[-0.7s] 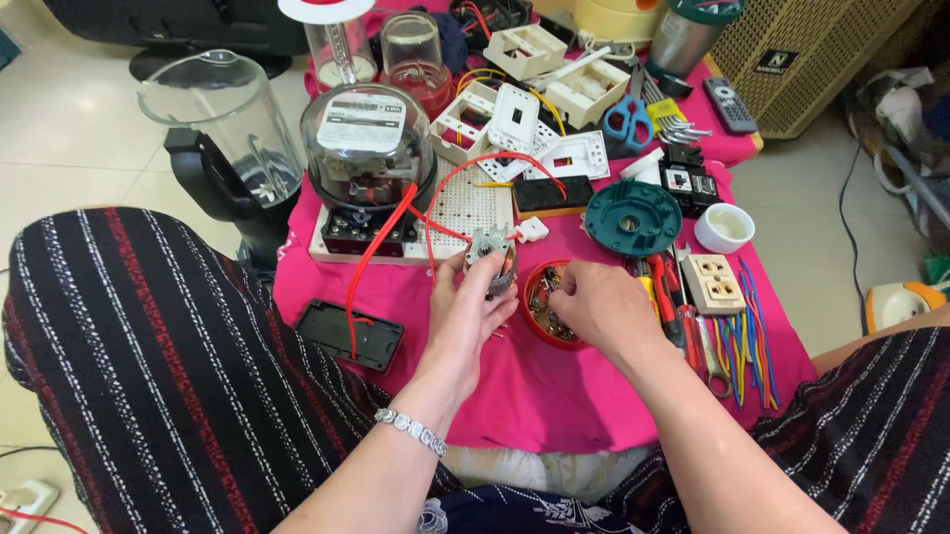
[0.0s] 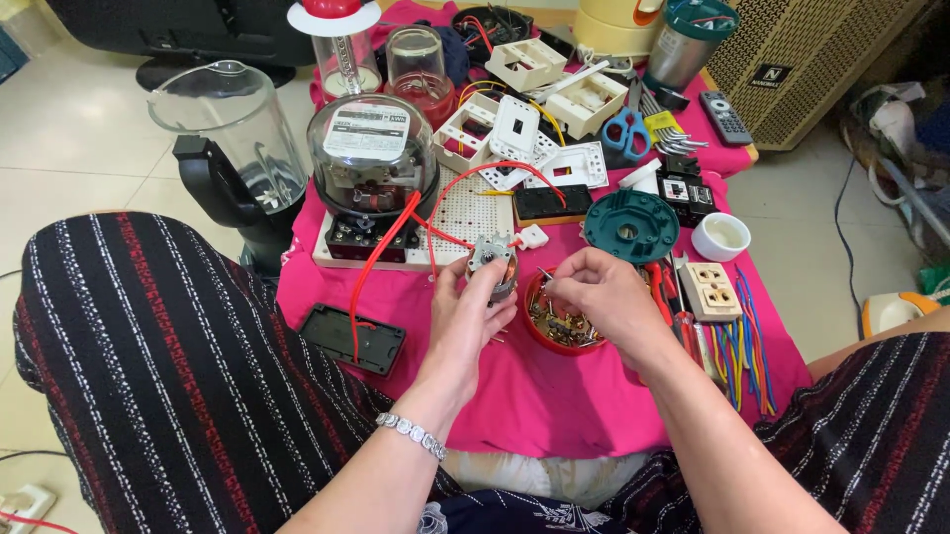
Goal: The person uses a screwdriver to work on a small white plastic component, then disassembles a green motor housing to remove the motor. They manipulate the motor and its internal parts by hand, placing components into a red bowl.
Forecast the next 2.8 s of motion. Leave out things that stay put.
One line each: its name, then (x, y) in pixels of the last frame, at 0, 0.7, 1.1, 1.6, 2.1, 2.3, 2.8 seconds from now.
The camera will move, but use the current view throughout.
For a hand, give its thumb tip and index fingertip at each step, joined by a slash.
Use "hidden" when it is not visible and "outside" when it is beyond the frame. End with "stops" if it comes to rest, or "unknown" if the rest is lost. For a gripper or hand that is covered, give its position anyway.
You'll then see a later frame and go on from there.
small metal electric motor: (494, 266) (496, 266) (505, 264) (521, 273) (523, 276) (525, 273) (535, 286)
small metal screw: (548, 274) (550, 273) (551, 247) (540, 256) hidden hidden hidden
left hand: (505, 259)/(479, 260) (507, 260)/(487, 263) (522, 263)/(487, 259) (549, 290)/(504, 252) (552, 296)/(508, 253) (555, 298)/(510, 252) (567, 308)/(520, 263)
right hand: (554, 290)/(553, 282) (558, 277)/(557, 268) (565, 253)/(561, 242) (551, 258)/(549, 247) (545, 268)/(548, 254) (548, 262)/(546, 256) (542, 263)/(556, 246)

